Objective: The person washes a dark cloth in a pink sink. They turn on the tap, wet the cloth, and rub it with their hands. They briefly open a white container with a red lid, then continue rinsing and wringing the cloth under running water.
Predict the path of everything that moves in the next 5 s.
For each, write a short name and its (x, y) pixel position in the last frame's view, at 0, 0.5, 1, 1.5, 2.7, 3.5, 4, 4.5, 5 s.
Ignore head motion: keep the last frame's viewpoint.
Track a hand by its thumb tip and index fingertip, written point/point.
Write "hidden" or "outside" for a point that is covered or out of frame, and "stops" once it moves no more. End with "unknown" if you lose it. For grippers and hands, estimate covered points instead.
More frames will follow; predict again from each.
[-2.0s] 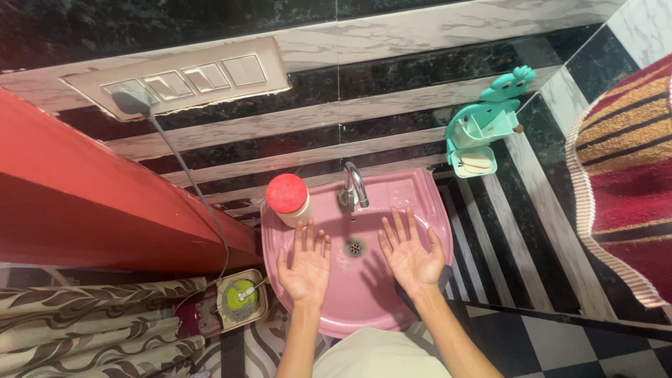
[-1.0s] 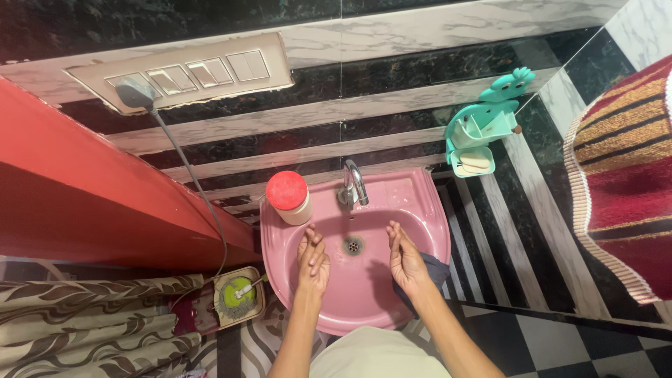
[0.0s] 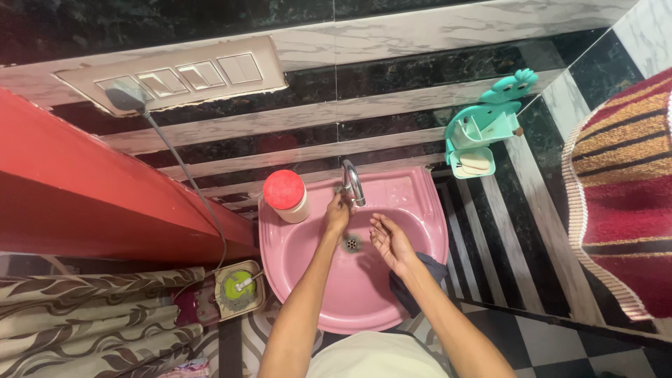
dark blue cloth: (424, 275) (424, 275) (424, 275) (424, 275) (412, 240) (393, 192) (389, 190) (384, 193) (384, 202)
left hand: (348, 201)/(351, 192) (342, 198)/(348, 191) (335, 194)/(343, 190) (342, 196)/(349, 195) (338, 202)/(345, 197) (343, 202)/(348, 196) stops
right hand: (383, 218)/(375, 216) (373, 207)/(361, 205) (358, 199)/(351, 198) (374, 200)/(373, 200) (414, 208)/(421, 207) (370, 204)/(374, 183) (377, 199)/(377, 182) (379, 193)/(380, 181) (391, 206)/(390, 185)

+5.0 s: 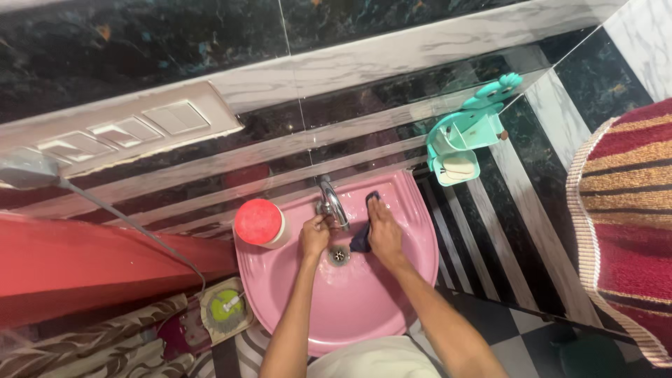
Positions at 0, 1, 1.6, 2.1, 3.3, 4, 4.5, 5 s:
dark blue cloth: (366, 229) (370, 230) (366, 246) (364, 242) (374, 239) (378, 242) (365, 224) (349, 234)
right hand: (375, 223)/(371, 201) (384, 222)/(380, 194) (382, 242)/(368, 214) (377, 234)/(366, 210) (390, 219)/(389, 202) (391, 221)/(388, 201) (358, 216)/(351, 201) (349, 225)/(343, 204)

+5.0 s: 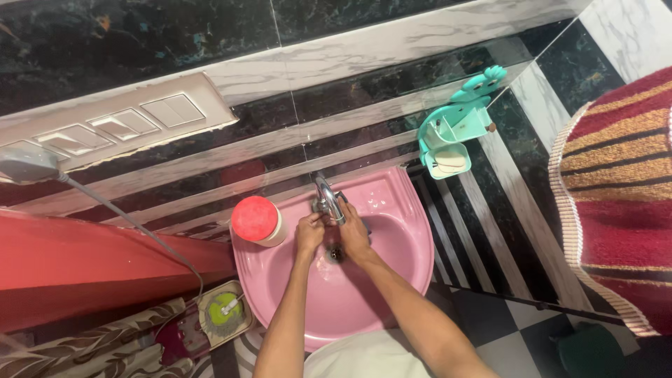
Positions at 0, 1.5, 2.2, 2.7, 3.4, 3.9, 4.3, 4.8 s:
dark blue cloth: (345, 226) (359, 225) (372, 226) (361, 233) (333, 251) (333, 247) (353, 245) (387, 230)
right hand: (345, 217)/(339, 197) (352, 210)/(349, 194) (347, 210)/(345, 193) (369, 220)/(363, 194) (345, 236)/(335, 214) (335, 222)/(338, 220) (367, 208)/(367, 203) (381, 187)/(381, 179)

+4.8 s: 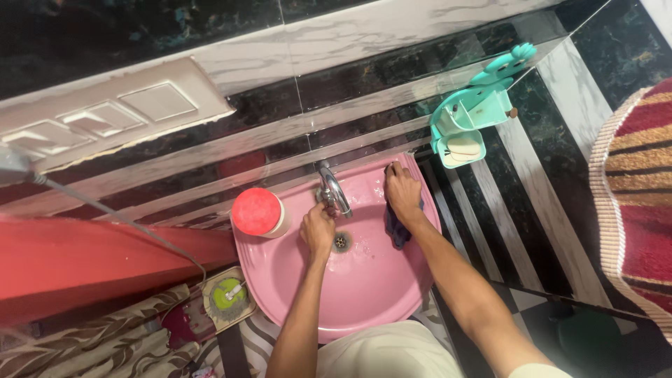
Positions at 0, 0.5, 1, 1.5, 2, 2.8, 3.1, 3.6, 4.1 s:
dark blue cloth: (397, 220) (391, 214) (390, 213) (384, 212) (378, 211) (376, 211) (376, 209) (378, 211) (378, 201)
right hand: (391, 176)/(391, 167) (391, 180)/(390, 165) (391, 179)/(389, 164) (389, 181)/(386, 172) (384, 188)/(385, 178) (390, 185)/(390, 170) (389, 184)/(389, 174) (391, 184)/(388, 176) (385, 164)/(386, 161)

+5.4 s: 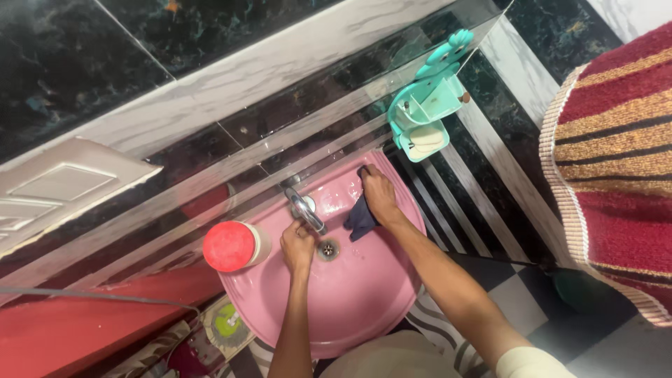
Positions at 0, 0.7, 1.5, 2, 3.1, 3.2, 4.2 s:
dark blue cloth: (361, 214) (376, 227) (374, 217) (389, 239) (358, 224) (361, 231) (358, 225)
left hand: (300, 230)/(306, 218) (308, 237)/(310, 223) (306, 232)/(314, 222) (307, 233)/(314, 218) (311, 234)/(317, 221) (312, 235)/(318, 223) (318, 233)/(321, 225)
right hand: (369, 183)/(366, 176) (379, 201)/(375, 195) (370, 180)/(371, 178) (389, 206)/(382, 194) (352, 200)/(348, 191) (362, 215)/(359, 206) (353, 197)/(350, 190)

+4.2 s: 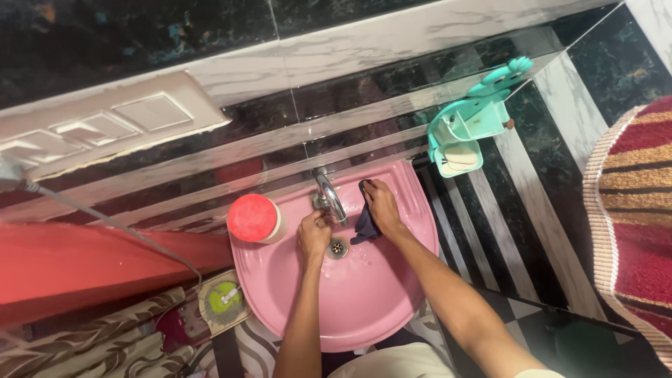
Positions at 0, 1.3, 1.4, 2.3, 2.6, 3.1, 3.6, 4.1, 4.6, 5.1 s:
dark blue cloth: (365, 222) (337, 250) (337, 252) (303, 240) (305, 243) (306, 240) (307, 238) (309, 238) (308, 245) (308, 246)
left hand: (325, 220)/(329, 213) (324, 215)/(327, 211) (321, 218)/(326, 205) (305, 267)/(305, 258) (307, 264)/(311, 259) (304, 262)/(308, 258) (301, 258)/(305, 255) (303, 253)/(306, 247) (306, 255)/(308, 249) (287, 237)/(229, 249)
right hand: (366, 193)/(365, 187) (342, 223)/(335, 228) (341, 223)/(334, 229) (317, 236)/(308, 207) (317, 229)/(306, 206) (317, 229)/(312, 213) (314, 235)/(308, 218) (311, 240)/(306, 221) (309, 244)/(304, 227) (312, 231)/(307, 225)

